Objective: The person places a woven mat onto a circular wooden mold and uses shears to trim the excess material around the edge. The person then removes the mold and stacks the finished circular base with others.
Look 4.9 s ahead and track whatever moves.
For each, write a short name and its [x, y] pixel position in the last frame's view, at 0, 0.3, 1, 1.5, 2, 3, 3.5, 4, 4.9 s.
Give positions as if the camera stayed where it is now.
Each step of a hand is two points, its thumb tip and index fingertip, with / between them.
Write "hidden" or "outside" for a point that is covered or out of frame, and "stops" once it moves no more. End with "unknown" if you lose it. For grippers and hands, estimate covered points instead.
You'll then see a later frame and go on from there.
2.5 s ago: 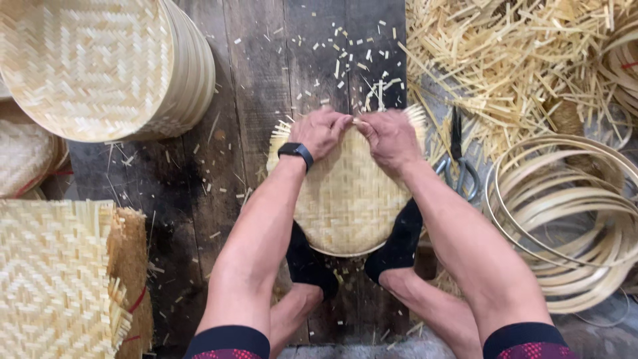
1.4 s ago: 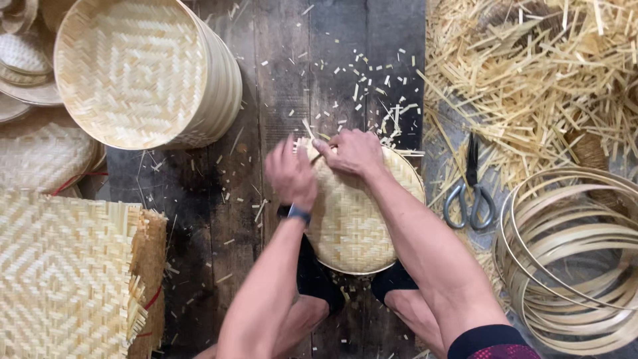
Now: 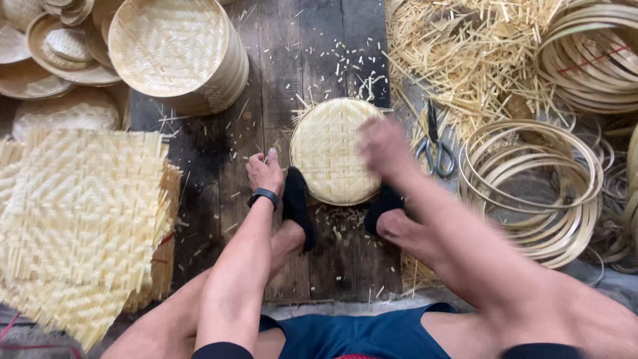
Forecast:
round woven bamboo tray: [341, 152] [341, 152] [352, 144] [344, 158] [378, 158] [365, 151] [358, 154] [358, 155] [349, 161]
circular wooden mold: hidden hidden [346, 159] [339, 172] [360, 177] [349, 166] [345, 168] [345, 170] [337, 175]
metal shears: [434, 143] [434, 143] [434, 143] [434, 143] [434, 143] [404, 172] [395, 166] [406, 165] [397, 159]
left hand: [273, 151]/[261, 156] [279, 158]/[276, 165] [262, 136]/[289, 146] [330, 184]/[296, 166] [343, 185]/[323, 157] [371, 188]/[373, 151] [362, 196]/[370, 159] [346, 200]/[371, 174] [357, 207]/[350, 167]
right hand: [360, 143]/[360, 138] [411, 144]/[417, 142] [410, 129]/[393, 144] [346, 166]/[345, 137] [390, 166]/[391, 153] [407, 184]/[424, 181] [405, 165]/[415, 166] [410, 169]/[422, 169] [410, 161]/[417, 163]

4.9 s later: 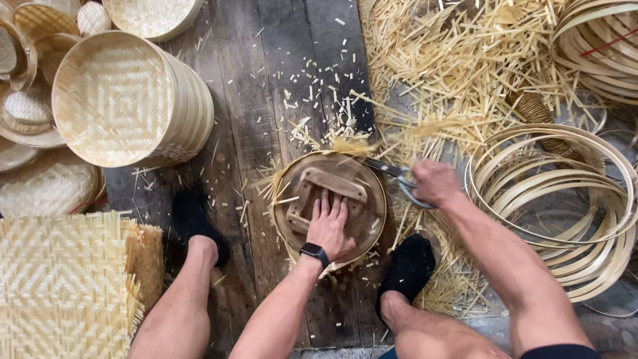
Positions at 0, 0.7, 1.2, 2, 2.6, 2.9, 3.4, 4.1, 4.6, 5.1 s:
metal shears: [399, 175] [380, 178] [379, 181] [388, 183] [380, 179] [389, 176] [386, 175] [391, 179] [391, 182] [407, 161]
left hand: [353, 242]/[342, 198] [335, 256]/[348, 212] [368, 220]/[334, 185] [352, 244]/[355, 199] [339, 251]/[358, 213] [366, 225]/[332, 194] [357, 240]/[337, 199] [334, 263]/[342, 217] [316, 258]/[337, 230] [330, 255]/[339, 237]
right hand: [412, 178]/[422, 177] [393, 181]/[407, 169] [391, 180]/[401, 168] [390, 186]/[409, 180] [395, 173]/[404, 170] [395, 186]/[411, 170] [389, 179]/[402, 162] [405, 174]/[407, 171] [402, 185]/[417, 184] [409, 162]/[418, 153]

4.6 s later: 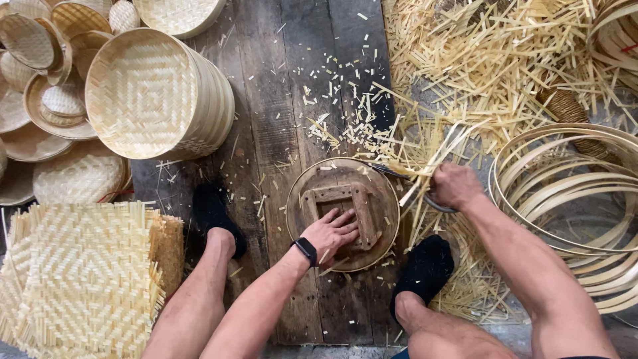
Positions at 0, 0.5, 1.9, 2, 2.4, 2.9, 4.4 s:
round woven bamboo tray: [343, 214] [349, 214] [347, 212] [348, 213] [355, 197] [347, 195] [329, 180]
circular wooden mold: [343, 214] [348, 215] [344, 216] [344, 215] [354, 199] [349, 195] hidden
metal shears: [417, 182] [435, 161] [461, 141] stops
left hand: [336, 254]/[358, 227] [350, 252]/[360, 235] [311, 163]/[305, 175] [302, 185]/[299, 188] [303, 202]/[293, 203] [327, 238]/[322, 238] [371, 185]/[359, 175]
right hand: [429, 186]/[445, 185] [437, 161]/[447, 152] [395, 225]/[403, 226] [395, 225]/[401, 223] [410, 202]/[417, 194] [395, 216]/[398, 211] [403, 226]/[398, 232]

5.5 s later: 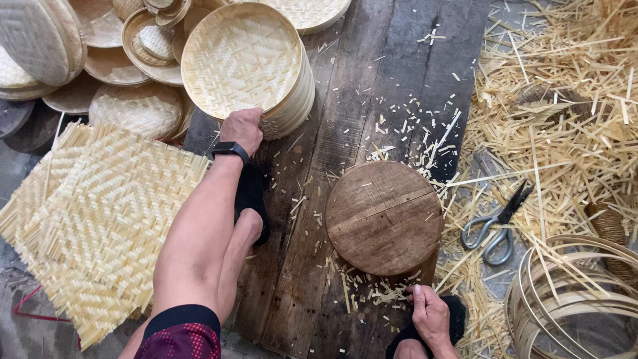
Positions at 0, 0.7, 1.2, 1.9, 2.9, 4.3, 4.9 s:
round woven bamboo tray: [241, 60] [244, 74] stops
square woven bamboo mat: [115, 219] [93, 223] outside [395, 225] [407, 227] [398, 225] [398, 225]
bamboo hoop: hidden hidden hidden hidden hidden outside [441, 204]
left hand: [253, 124]/[261, 118] [154, 213]/[148, 208] [21, 181]/[13, 184] [394, 274]/[391, 243] [382, 260]/[382, 262] [419, 220]/[409, 188] [327, 176]/[344, 185]
right hand: [416, 287]/[411, 289] [416, 294]/[410, 294] [413, 295]/[407, 295] [437, 248]/[440, 241] [373, 250]/[382, 222] outside [596, 200]/[561, 179]

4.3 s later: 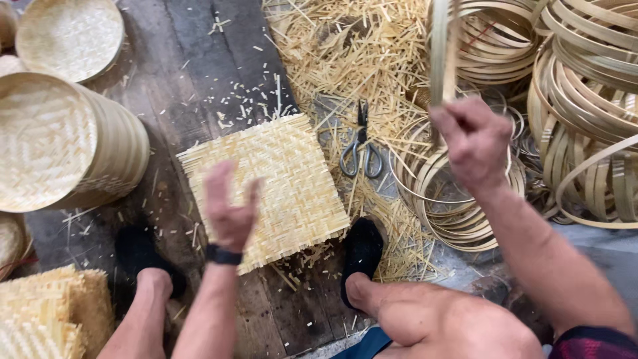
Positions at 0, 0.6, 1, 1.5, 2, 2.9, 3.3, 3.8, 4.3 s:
bamboo hoop: [445, 60] [261, 152] [262, 179] [304, 206] [314, 194] [264, 169] [279, 200] [253, 179] [269, 185]
left hand: [260, 178]/[235, 158] [161, 193]/[183, 191] [160, 198]/[175, 205] [210, 194]/[226, 212] [221, 188]/[238, 204] [176, 203]/[191, 206] [185, 207]/[196, 216] [169, 224]/[180, 212] [214, 215]/[205, 213]
right hand: [433, 113]/[435, 121] [334, 85]/[316, 84] [316, 143]/[299, 133] [250, 161]/[296, 154] [299, 114]/[331, 135] [336, 136]/[326, 123] [316, 151]/[304, 143] [311, 160]/[312, 142] [318, 169]/[319, 152]

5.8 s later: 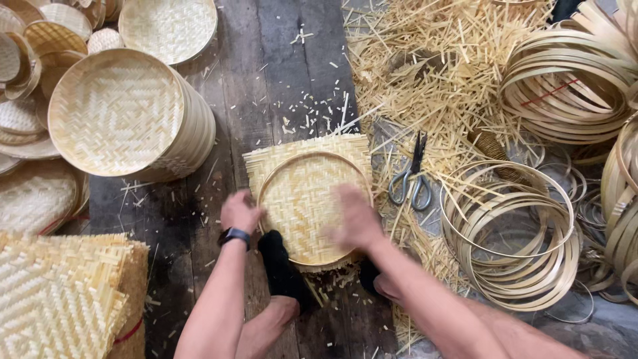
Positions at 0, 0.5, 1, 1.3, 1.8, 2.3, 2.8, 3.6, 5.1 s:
circular wooden mold: hidden hidden hidden hidden hidden hidden hidden [320, 218] [319, 236]
metal shears: [414, 175] [414, 175] [414, 175] [414, 175] [414, 175] [414, 175] [414, 175] [414, 175] [399, 185]
square woven bamboo mat: [311, 202] [316, 201] [318, 211] [318, 211] [314, 212] [316, 214] [316, 214] [320, 220] [320, 238]
bamboo hoop: [315, 209] [322, 205] [319, 210] [318, 210] [314, 211] [316, 215] [316, 215] [320, 222] [320, 238]
left hand: [262, 212]/[248, 198] [308, 151]/[305, 146] [309, 151]/[302, 162] [308, 150]/[302, 157] [280, 162]/[279, 171] [258, 208]/[250, 205] [249, 205]/[249, 208] [271, 216]/[271, 212] [340, 264]/[305, 207]
right hand: [323, 228]/[337, 186] [306, 267]/[306, 225] [325, 150]/[326, 159] [345, 154]/[352, 158] [351, 157]/[350, 170] [389, 147]/[390, 163] [379, 198]/[380, 199] [365, 197]/[361, 199] [385, 214]/[404, 209]

